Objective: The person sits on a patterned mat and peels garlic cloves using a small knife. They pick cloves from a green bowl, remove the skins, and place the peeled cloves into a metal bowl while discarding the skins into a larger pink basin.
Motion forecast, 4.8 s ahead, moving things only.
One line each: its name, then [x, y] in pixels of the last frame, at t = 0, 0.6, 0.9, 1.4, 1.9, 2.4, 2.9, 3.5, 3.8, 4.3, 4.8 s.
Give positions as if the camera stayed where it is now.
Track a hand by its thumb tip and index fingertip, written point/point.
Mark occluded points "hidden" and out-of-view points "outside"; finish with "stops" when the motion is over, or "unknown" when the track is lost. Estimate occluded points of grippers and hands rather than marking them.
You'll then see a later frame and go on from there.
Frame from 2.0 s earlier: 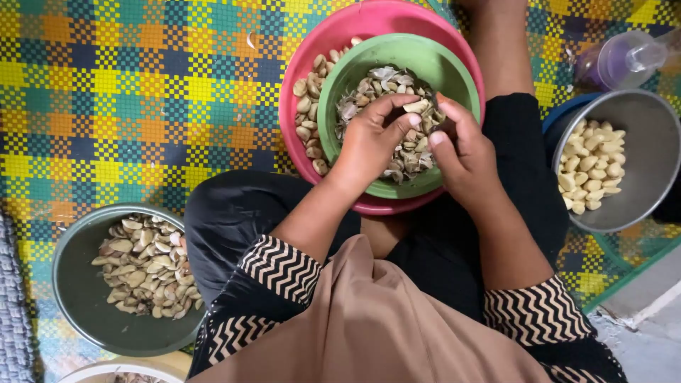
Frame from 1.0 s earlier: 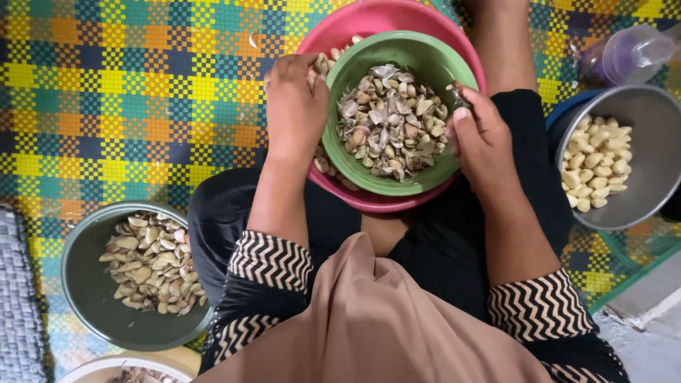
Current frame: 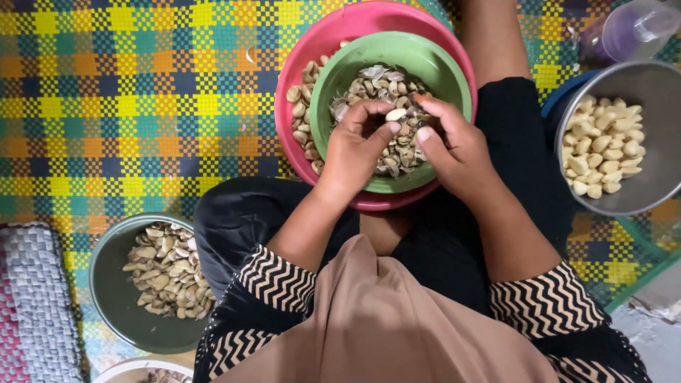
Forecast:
small knife with black and red handle: [430, 121] [424, 134] [430, 125] [465, 110] [465, 113] [457, 115] [451, 115] [437, 117] [432, 119] [478, 102] [474, 110]
left hand: [396, 125]/[391, 106] [401, 121]/[398, 99] [381, 115]/[394, 89] [323, 87]/[336, 70] [401, 119]/[415, 109] [396, 135]/[412, 127] [404, 98]/[412, 76] [409, 96]/[410, 93] [403, 97]/[406, 79] [350, 87]/[377, 81] [419, 114]/[429, 96]
right hand: [426, 125]/[424, 95] [428, 116]/[421, 104] [429, 113]/[422, 85] [468, 90]/[456, 75] [470, 90]/[456, 73] [460, 92]/[447, 76] [454, 96]/[443, 78] [440, 107]/[432, 84] [434, 108]/[424, 87] [488, 83]/[488, 59] [479, 87]/[470, 69]

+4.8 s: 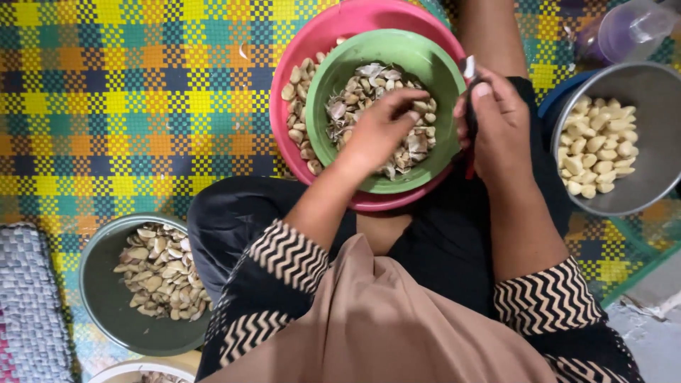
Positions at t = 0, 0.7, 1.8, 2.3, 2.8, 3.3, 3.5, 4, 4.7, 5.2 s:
small knife with black and red handle: [471, 111] [414, 123] [415, 119] [411, 123] [420, 119] [431, 105] [437, 102] [438, 102] [435, 101] [425, 114]
garlic clove: hidden [386, 103] [386, 100] [389, 102] [379, 101] [295, 71] hidden hidden hidden hidden
left hand: [416, 114]/[426, 95] [389, 112]/[381, 89] [382, 112]/[378, 90] [390, 116]/[381, 89] [376, 115]/[369, 82] [292, 88]/[277, 53] [289, 96]/[258, 49] [346, 141]/[352, 131] [400, 146]/[397, 144] [402, 110]/[404, 88]
right hand: [478, 87]/[468, 68] [405, 129]/[407, 96] [404, 125]/[406, 95] [400, 128]/[404, 92] [419, 114]/[417, 86] [424, 111]/[425, 80] [430, 108]/[432, 78] [435, 105]/[437, 75] [434, 104]/[437, 74] [429, 112]/[420, 82]

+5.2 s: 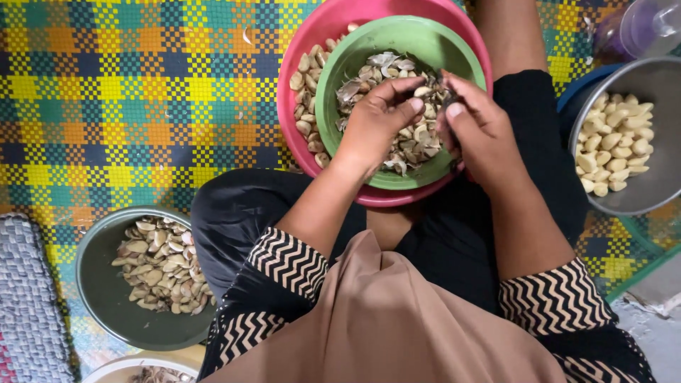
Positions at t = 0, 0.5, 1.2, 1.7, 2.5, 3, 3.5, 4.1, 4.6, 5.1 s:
small knife with black and red handle: [447, 109] [443, 111] [441, 113] [432, 111] [446, 112] [443, 111] [432, 112] [434, 113] stops
garlic clove: [422, 91] [425, 93] [418, 88] [415, 91] [417, 98] [409, 89] [415, 91] [421, 101] stops
left hand: [421, 104]/[424, 80] [424, 102]/[421, 81] [415, 102]/[406, 64] [407, 97]/[408, 82] [409, 103]/[417, 82] [409, 101]/[405, 70] [410, 102]/[412, 79] [416, 107]/[416, 86] [414, 103]/[416, 82] [414, 108]/[418, 91]
right hand: [451, 106]/[442, 74] [453, 107]/[438, 86] [438, 122]/[440, 84] [436, 121]/[437, 81] [449, 110]/[452, 65] [442, 118]/[442, 78] [436, 122]/[436, 85] [436, 117]/[435, 89] [445, 117]/[436, 92] [439, 120]/[435, 98]

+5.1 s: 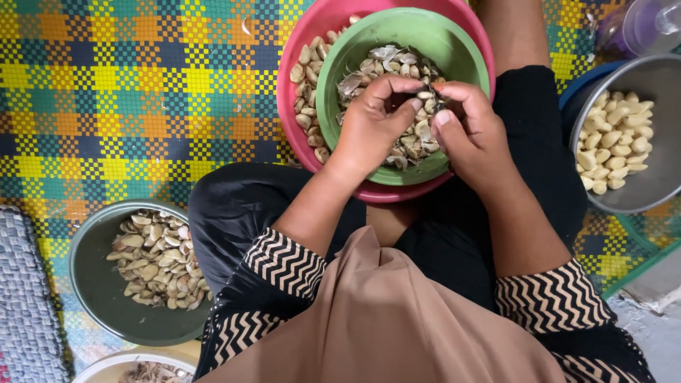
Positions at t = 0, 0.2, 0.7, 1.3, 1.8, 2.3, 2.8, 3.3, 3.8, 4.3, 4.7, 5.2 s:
small knife with black and red handle: [441, 111] [443, 125] [451, 106] [440, 108] [452, 122] [435, 109] [444, 109] [445, 100] [454, 96] [447, 108] [442, 122] [451, 118]
garlic clove: [424, 95] [420, 93] [418, 85] [424, 94] [423, 93] [421, 88] [409, 82] hidden hidden hidden hidden hidden
left hand: [416, 103]/[420, 86] [411, 97]/[419, 82] [412, 96]/[418, 75] [422, 102]/[422, 80] [412, 94]/[420, 81] [417, 100]/[416, 76] [406, 97]/[407, 72] [339, 82]/[355, 67] [380, 140]/[391, 130] [411, 99]/[418, 74] [413, 98]/[422, 73] [397, 86]/[404, 61]
right hand: [441, 115]/[437, 93] [443, 108]/[437, 93] [452, 109]/[451, 69] [438, 110]/[434, 84] [457, 104]/[445, 79] [442, 112]/[439, 80] [449, 101]/[437, 80] [447, 105]/[444, 86] [455, 102]/[450, 71] [451, 109]/[445, 77] [445, 107]/[436, 92] [455, 101]/[445, 75]

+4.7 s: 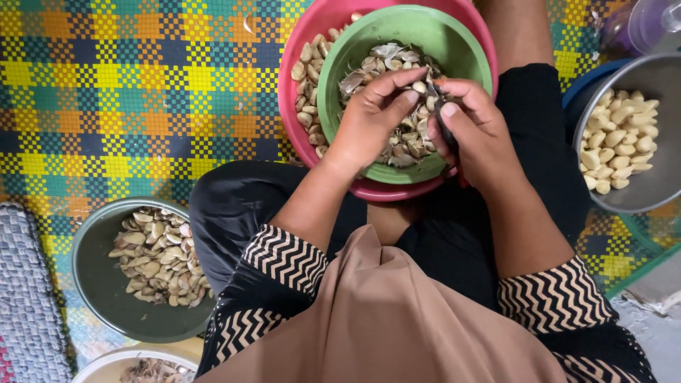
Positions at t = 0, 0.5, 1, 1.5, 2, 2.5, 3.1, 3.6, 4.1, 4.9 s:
small knife with black and red handle: [443, 121] [452, 116] [429, 109] [435, 104] [447, 124] [459, 122] [437, 113] stops
garlic clove: [419, 86] [405, 82] [416, 82] [419, 92] [408, 81] [402, 79] [420, 86] [424, 87] [417, 81] [421, 90]
left hand: [414, 97]/[423, 72] [398, 84]/[405, 59] [409, 93]/[414, 70] [417, 95]/[413, 76] [395, 85]/[407, 72] [396, 83]/[403, 58] [418, 99]/[421, 66] [419, 95]/[422, 68] [412, 89]/[412, 63] [421, 100]/[423, 77]
right hand: [445, 106]/[437, 91] [456, 99]/[446, 73] [431, 117]/[431, 80] [439, 106]/[435, 84] [448, 104]/[442, 88] [459, 101]/[454, 65] [441, 120]/[438, 90] [445, 118]/[440, 88] [443, 116]/[442, 85] [441, 115]/[436, 87]

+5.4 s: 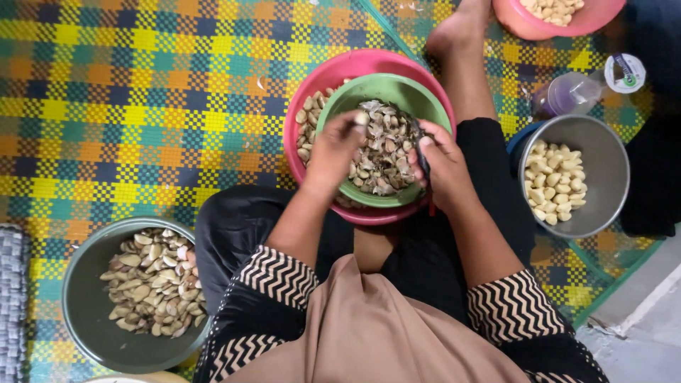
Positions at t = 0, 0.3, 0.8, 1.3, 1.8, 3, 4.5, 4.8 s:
small knife with black and red handle: [422, 157] [442, 165] [436, 159] [434, 154] [402, 149] [417, 145] [412, 143] [410, 137]
left hand: [361, 131]/[362, 114] [311, 128]/[303, 107] [382, 159]/[387, 157] [380, 160]/[392, 145] [389, 141]/[389, 125] [385, 131]/[393, 122] [387, 132]/[388, 118] [394, 135]/[398, 120]
right hand: [425, 140]/[419, 124] [445, 141]/[443, 125] [439, 138]/[434, 124] [434, 132]/[429, 118] [406, 154]/[401, 131] [423, 140]/[415, 118] [415, 147]/[412, 125] [414, 144]/[409, 122]

